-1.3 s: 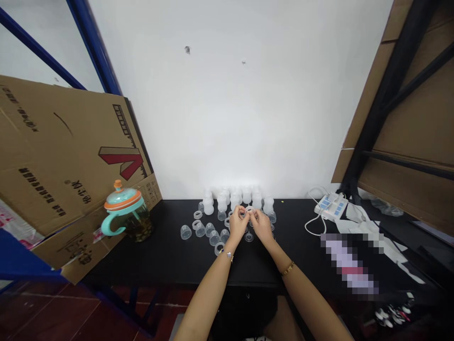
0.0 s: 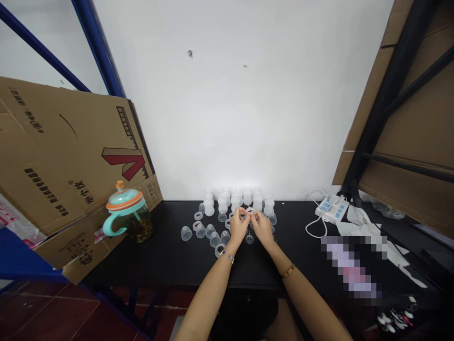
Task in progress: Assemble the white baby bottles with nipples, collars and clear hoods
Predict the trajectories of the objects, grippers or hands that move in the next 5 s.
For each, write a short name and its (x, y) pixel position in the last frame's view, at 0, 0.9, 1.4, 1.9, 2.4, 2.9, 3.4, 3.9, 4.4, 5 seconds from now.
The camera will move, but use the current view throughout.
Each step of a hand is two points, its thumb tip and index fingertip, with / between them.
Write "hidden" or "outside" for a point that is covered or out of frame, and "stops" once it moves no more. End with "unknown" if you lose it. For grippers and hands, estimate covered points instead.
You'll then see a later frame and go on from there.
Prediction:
right hand: (251, 212)/(252, 220) (251, 212)/(251, 220) (253, 214)/(252, 209) (252, 214)/(252, 213) stops

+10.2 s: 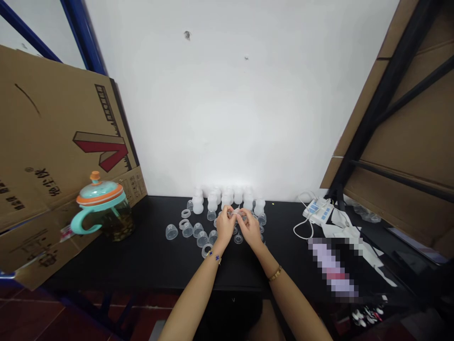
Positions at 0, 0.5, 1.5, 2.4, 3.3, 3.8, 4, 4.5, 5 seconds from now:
white baby bottle: (259, 207) (259, 207) (259, 207) (259, 207) (260, 207) (258, 205) (251, 210) (242, 216) (238, 217)
left hand: (233, 214)/(233, 212) (234, 212)/(233, 210) (241, 211)/(237, 207) (238, 209)/(235, 206) (238, 209)/(235, 206) (235, 206)/(232, 206) (233, 205)/(231, 204) (225, 202)/(224, 204) (227, 203)/(228, 204)
right hand: (239, 216)/(238, 211) (239, 215)/(237, 211) (242, 214)/(243, 207) (264, 206)/(265, 196) (259, 206)/(267, 198) (261, 202)/(259, 197) (255, 204)/(248, 205) (242, 212)/(242, 206) (238, 215)/(239, 209)

